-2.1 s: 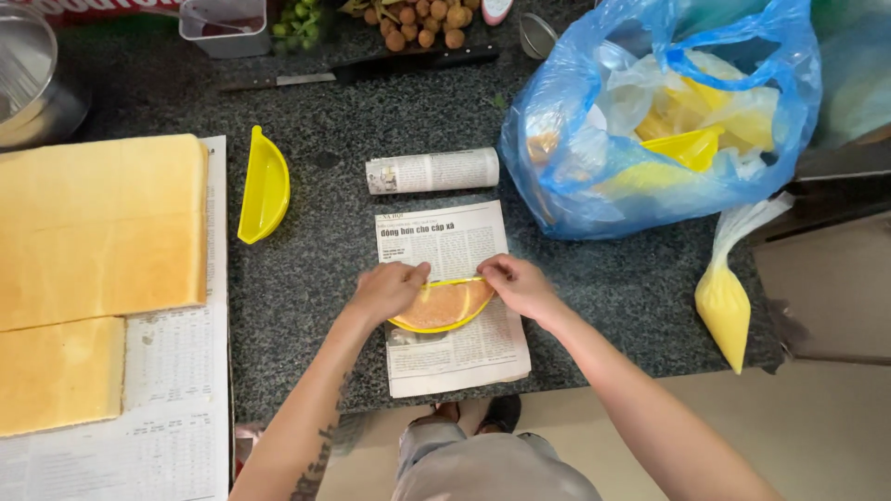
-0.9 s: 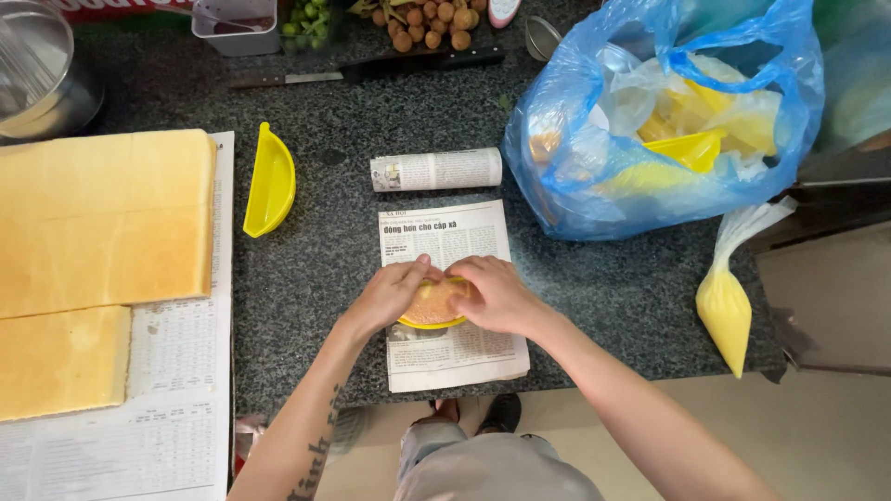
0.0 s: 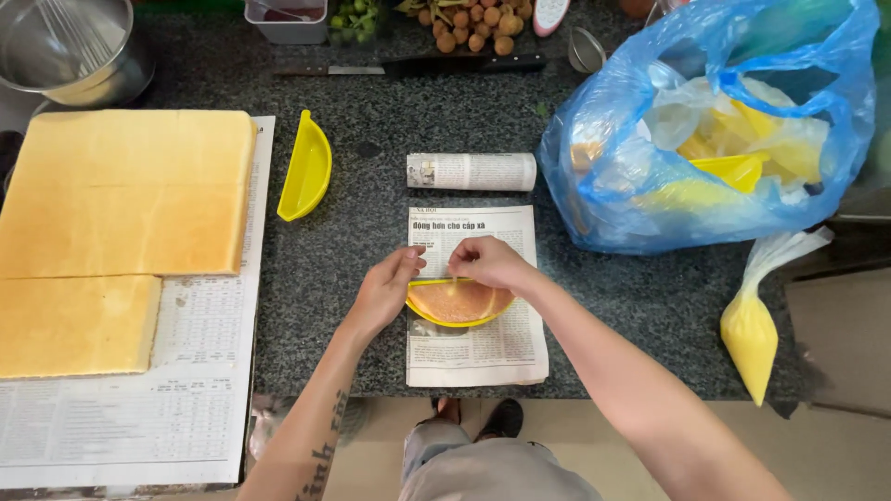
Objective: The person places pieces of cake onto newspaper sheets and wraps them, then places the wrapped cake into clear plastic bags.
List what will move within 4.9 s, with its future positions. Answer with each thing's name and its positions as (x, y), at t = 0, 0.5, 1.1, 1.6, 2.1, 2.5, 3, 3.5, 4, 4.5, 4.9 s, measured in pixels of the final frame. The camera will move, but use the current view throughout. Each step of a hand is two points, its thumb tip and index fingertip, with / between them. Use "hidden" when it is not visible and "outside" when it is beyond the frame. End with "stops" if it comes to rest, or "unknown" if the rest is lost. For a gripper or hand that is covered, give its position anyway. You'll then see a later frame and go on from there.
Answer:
yellow banana-shaped tray: (458, 305) (458, 306) (658, 308) stops
stack of clear plastic lids: hidden hidden hidden hidden hidden hidden (682, 122) (696, 135) (875, 97) outside outside
left hand: (412, 252)/(422, 251) (436, 277)/(439, 266) (450, 298)/(453, 289) (540, 224)/(524, 229) (751, 129)/(731, 126) (680, 139)/(676, 138) (687, 104)/(665, 104) (711, 123)/(700, 115) outside outside outside
right hand: (452, 271)/(454, 269) (471, 322)/(461, 299) (511, 280)/(510, 270) (639, 229)/(630, 256) (885, 218)/(863, 237) outside outside/(871, 164) outside (879, 145)/outside outside outside

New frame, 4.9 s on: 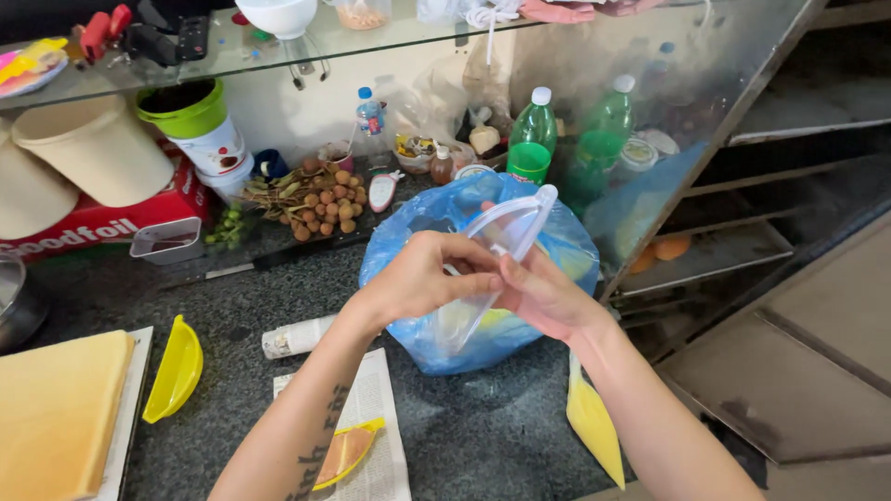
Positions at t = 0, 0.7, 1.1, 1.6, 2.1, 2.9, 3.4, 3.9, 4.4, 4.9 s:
yellow banana-shaped tray: (344, 455) (344, 455) (344, 455) (344, 455) (344, 455) (344, 455) (344, 455) (344, 455) (297, 475) (314, 467)
banana-shaped cake piece: (344, 452) (344, 452) (344, 452) (344, 452) (344, 452) (344, 452) (344, 452) (344, 452) (354, 453) (363, 441)
clear plastic lid: (491, 262) (500, 248) (465, 245) (449, 261) (450, 277) (314, 272) (370, 283) (243, 406) (295, 473) (314, 464)
stack of clear plastic lids: (501, 244) (509, 234) (473, 236) (452, 240) (458, 257) (443, 258) (439, 257) stops
left hand: (494, 286)/(497, 272) (493, 265)/(481, 264) (473, 281)/(455, 274) (458, 283)/(440, 283) (449, 283)/(430, 286) (303, 285)/(312, 273) (349, 317)/(324, 279) (244, 460)/(200, 392) outside/(292, 448) outside/(302, 443)
right hand: (508, 257)/(486, 208) (498, 260)/(491, 221) (469, 258)/(465, 236) (454, 253)/(446, 240) (459, 255)/(451, 244) (455, 238)/(472, 249) (390, 281)/(383, 283) (356, 319)/(346, 326) (420, 380)/(403, 386) (397, 423)/(405, 425)

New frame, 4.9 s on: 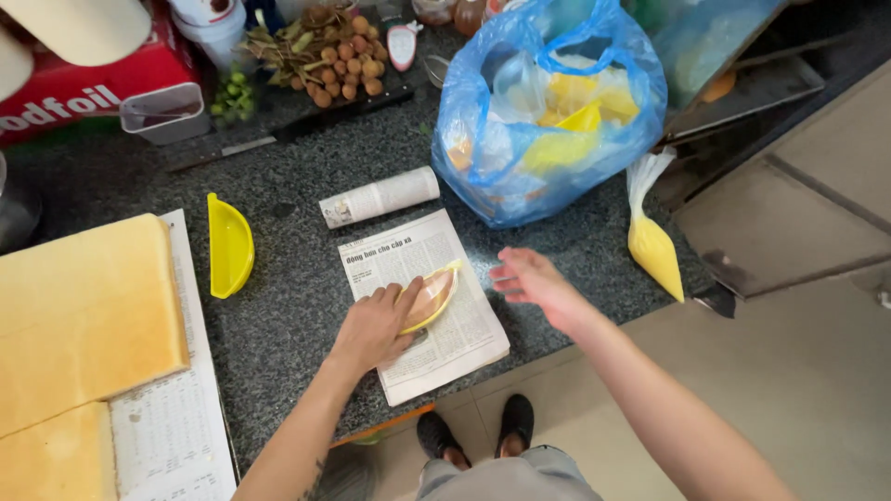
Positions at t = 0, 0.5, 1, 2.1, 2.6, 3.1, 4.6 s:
yellow banana-shaped tray: (429, 299) (475, 212) (492, 187) (465, 271) (465, 261) (449, 200) (543, 127)
banana-shaped cake piece: (429, 296) (474, 210) (494, 186) (466, 266) (466, 255) (456, 197) (546, 126)
clear plastic lid: (429, 296) (490, 216) (526, 198) (493, 296) (484, 276) (475, 203) (608, 69)
left hand: (410, 340)/(416, 278) (503, 282)/(461, 202) (458, 263)/(466, 273) (422, 203)/(434, 216) (393, 173)/(417, 207) (446, 144)/(444, 154) (519, 136)/(509, 138)
right hand: (505, 250)/(502, 258) (473, 223)/(488, 188) (566, 173)/(515, 153) (500, 334)/(442, 233) (485, 313)/(437, 221) (486, 235)/(487, 186) (631, 43)/(584, 77)

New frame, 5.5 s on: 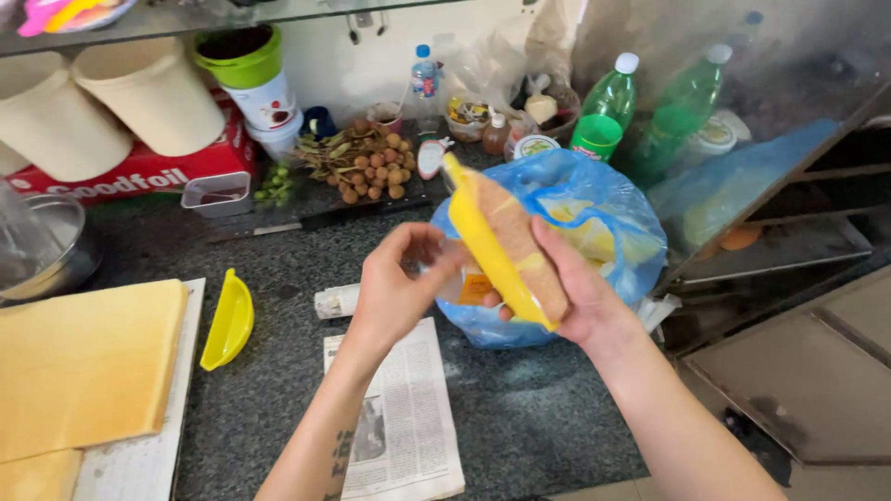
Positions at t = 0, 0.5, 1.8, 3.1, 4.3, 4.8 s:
yellow banana-shaped tray: (501, 250) (420, 325) outside hidden hidden hidden
banana-shaped cake piece: (515, 244) (430, 318) outside hidden hidden hidden
clear plastic lid: (518, 244) (431, 317) outside hidden hidden hidden
orange and white label: (472, 283) (246, 313) outside hidden hidden hidden
left hand: (458, 261)/(442, 242) (302, 329)/(275, 236) outside/(413, 476) unknown
right hand: (542, 219)/(489, 233) (466, 276)/(425, 298) outside/(440, 457) unknown

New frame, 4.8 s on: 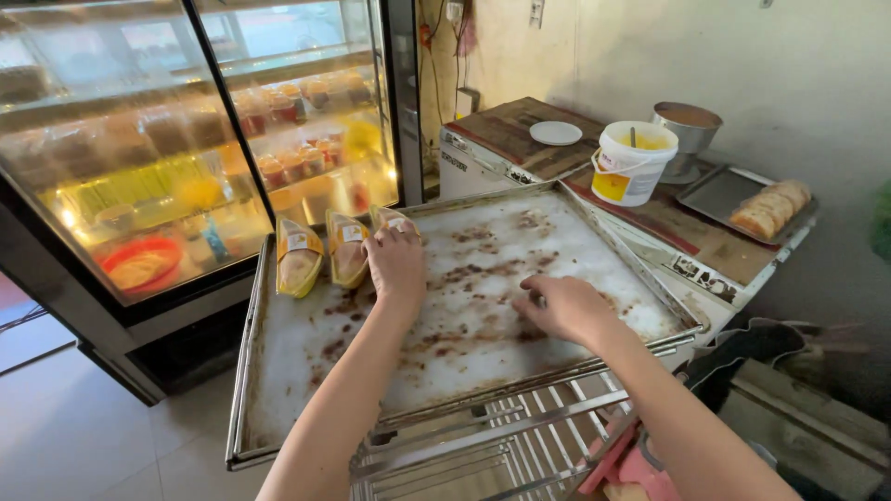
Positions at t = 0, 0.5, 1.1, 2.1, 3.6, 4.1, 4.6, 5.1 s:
yellow banana-shaped tray: (394, 234) (425, 245) hidden hidden hidden hidden hidden hidden
banana-shaped cake piece: (395, 231) (426, 243) hidden hidden hidden hidden hidden hidden
clear plastic lid: (395, 230) (427, 241) hidden hidden hidden hidden hidden hidden
orange and white label: (398, 225) (428, 226) hidden hidden hidden hidden hidden hidden
left hand: (409, 255)/(400, 222) (769, 402)/(761, 322) outside unknown
right hand: (517, 303)/(527, 288) (650, 292)/(589, 276) unknown

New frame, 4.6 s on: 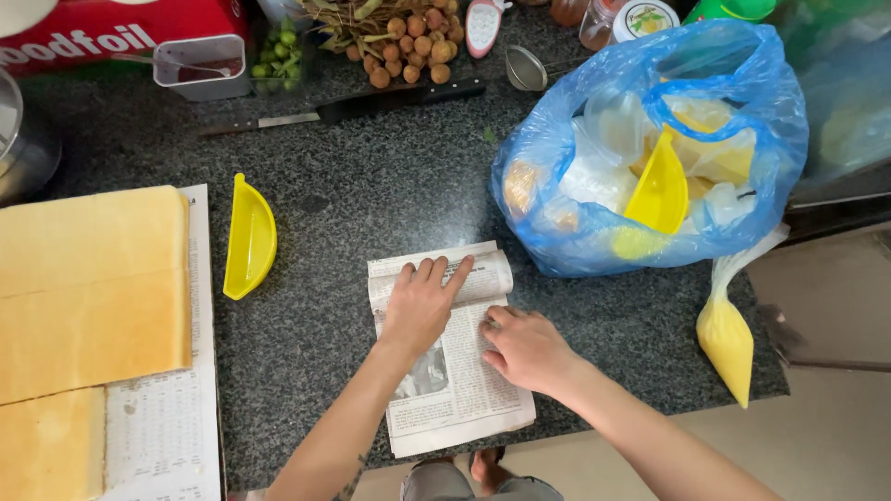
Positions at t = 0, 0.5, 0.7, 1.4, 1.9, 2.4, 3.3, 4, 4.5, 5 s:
yellow banana-shaped tray: (249, 238) (249, 238) (249, 238) (249, 238) (249, 238) (249, 238) (249, 238) (249, 238) (253, 236) (351, 280)
newspaper cake wrapper: (440, 283) (438, 283) (437, 285) (441, 316) (441, 313) (443, 278) (457, 367) (450, 357) stops
left hand: (437, 303)/(468, 256) (435, 300)/(465, 254) (447, 309)/(465, 256) (429, 268)/(431, 256) (445, 306)/(436, 285) (425, 243)/(420, 245) (467, 497)/(470, 478) (306, 337)/(293, 339) (287, 269)/(269, 256) (340, 338)/(340, 329)
right hand: (488, 358)/(487, 332) (488, 359)/(489, 332) (484, 352)/(484, 332) (465, 368)/(447, 332) (452, 361)/(443, 337) (430, 336)/(431, 304) (536, 349)/(536, 331) (482, 304)/(493, 302) (480, 270)/(477, 266) (498, 266)/(498, 264)

